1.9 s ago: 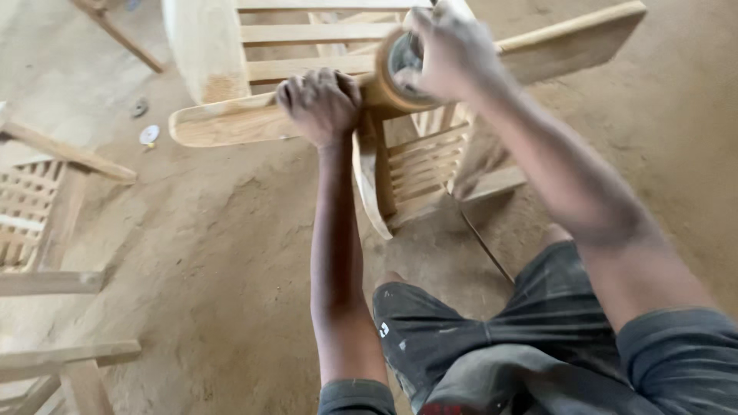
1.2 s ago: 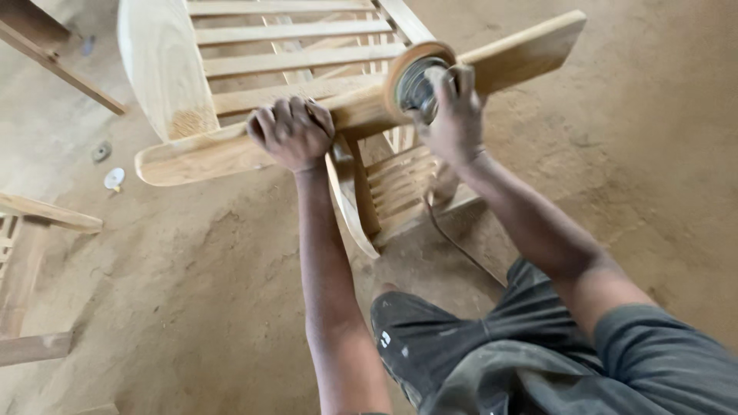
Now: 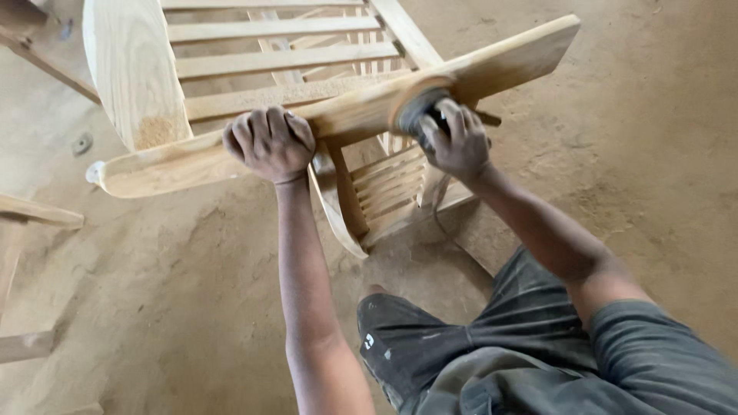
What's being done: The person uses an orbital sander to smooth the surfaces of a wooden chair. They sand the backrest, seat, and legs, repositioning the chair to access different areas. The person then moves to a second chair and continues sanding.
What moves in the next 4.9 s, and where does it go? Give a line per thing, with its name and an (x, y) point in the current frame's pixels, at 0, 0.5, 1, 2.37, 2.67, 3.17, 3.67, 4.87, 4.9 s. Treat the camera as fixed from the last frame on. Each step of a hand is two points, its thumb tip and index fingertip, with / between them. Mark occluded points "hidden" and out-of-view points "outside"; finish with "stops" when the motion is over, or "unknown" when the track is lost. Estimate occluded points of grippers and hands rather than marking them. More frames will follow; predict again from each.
orbital sander with hose: (427, 110) (452, 58) (476, 51) (531, 45) (536, 79) (554, 17) (572, 33) (475, 111) (470, 119)
left hand: (287, 110)/(281, 119) (288, 116)/(281, 117) (287, 116)/(282, 118) (282, 120)/(278, 132) (278, 123)/(273, 128) (270, 134)/(267, 137) (270, 129)/(266, 134) (327, 86)/(301, 118) (328, 88)/(304, 121)
right hand: (418, 133)/(427, 114) (440, 69)/(476, 11) (453, 43)/(482, 14) (521, 68)/(567, 2) (511, 91)/(556, 63) (537, 22)/outside (559, 38)/(591, 0) (472, 129)/(474, 116) (464, 131)/(462, 118)

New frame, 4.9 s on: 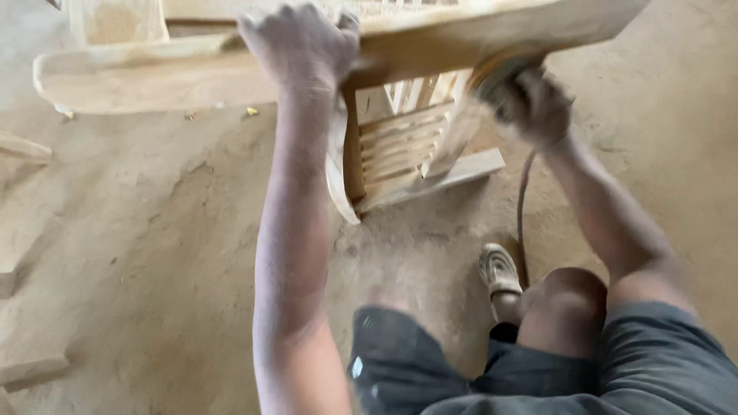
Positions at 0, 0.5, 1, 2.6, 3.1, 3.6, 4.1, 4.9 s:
orbital sander with hose: (507, 83) (459, 144) (485, 90) (483, 164) (502, 112) (459, 169) (462, 174) (480, 151)
left hand: (349, 12)/(315, 52) (454, 13)/(400, 47) (466, 0)/(412, 29) (462, 67)/(449, 59) (560, 151)/(481, 150) (476, 180)/(474, 172) (469, 179)/(476, 171) (513, 175)/(497, 159)
right hand: (496, 97)/(500, 80) (453, 156)/(446, 148) (465, 118)/(481, 100) (464, 173)/(463, 172) (500, 146)/(496, 135) (477, 191)/(447, 190) (475, 194)/(451, 189) (529, 167)/(515, 142)

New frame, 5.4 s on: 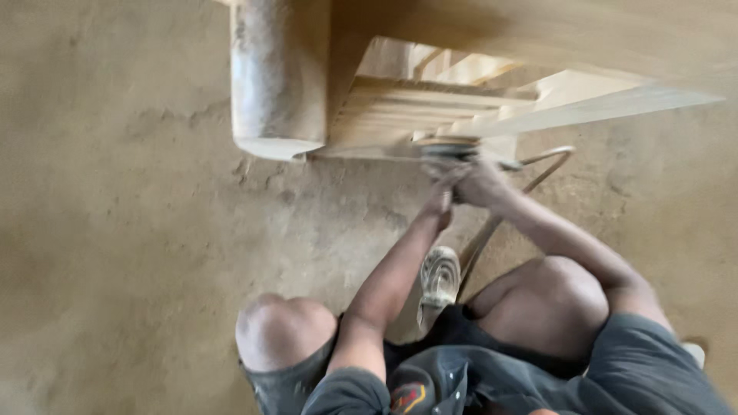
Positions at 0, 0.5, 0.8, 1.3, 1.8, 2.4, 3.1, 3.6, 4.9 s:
orbital sander with hose: (450, 153) (382, 178) (381, 167) (379, 148) (387, 159) (393, 169) (500, 143) (501, 155) (519, 163)
left hand: (470, 174)/(475, 169) (397, 175)/(388, 177) (369, 163)/(357, 170) (388, 129)/(386, 133) (385, 158)/(376, 164) (388, 183)/(367, 166) (411, 392)/(436, 381) (392, 373)/(408, 366) unknown
right hand: (455, 190)/(437, 170) (392, 185)/(381, 162) (363, 157)/(365, 145) (379, 133)/(388, 135) (386, 157)/(398, 151) (381, 185)/(413, 154) (482, 137)/(521, 138) (518, 138)/(512, 156) (512, 152)/(547, 152)

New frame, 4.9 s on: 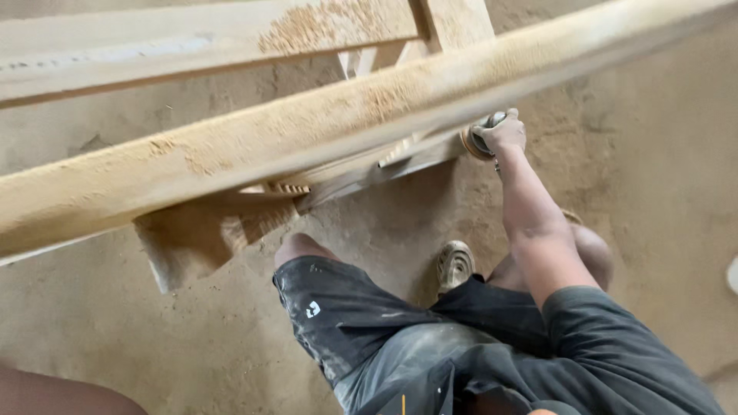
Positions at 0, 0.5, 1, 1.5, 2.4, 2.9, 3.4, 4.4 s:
orbital sander with hose: (484, 136) (447, 161) (406, 188) (373, 158) (377, 162) (379, 163) (337, 178) (360, 176)
right hand: (473, 130)/(506, 117) (400, 108)/(414, 78) (394, 195)/(426, 174) (349, 166)/(394, 162) unknown

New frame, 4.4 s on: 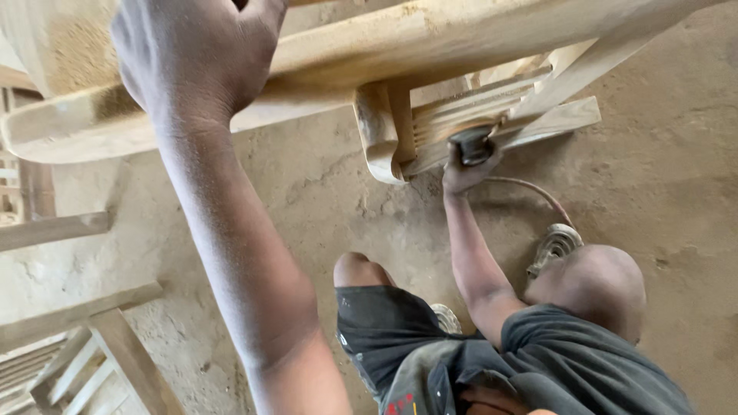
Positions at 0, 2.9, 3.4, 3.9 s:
orbital sander with hose: (472, 142) (440, 148) (429, 165) (451, 140)
right hand: (449, 135)/(496, 132) (421, 164)/(411, 153) (422, 175)/(409, 167) (434, 149)/(414, 142)

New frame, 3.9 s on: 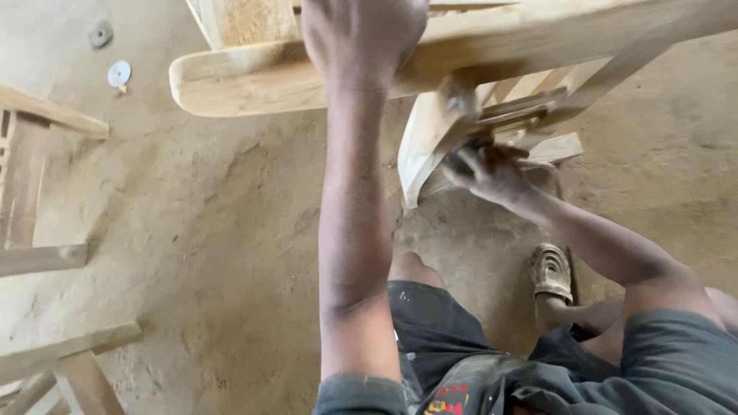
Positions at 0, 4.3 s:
orbital sander with hose: (470, 158) (495, 97)
right hand: (455, 167)/(439, 160) (510, 106)/(501, 59)

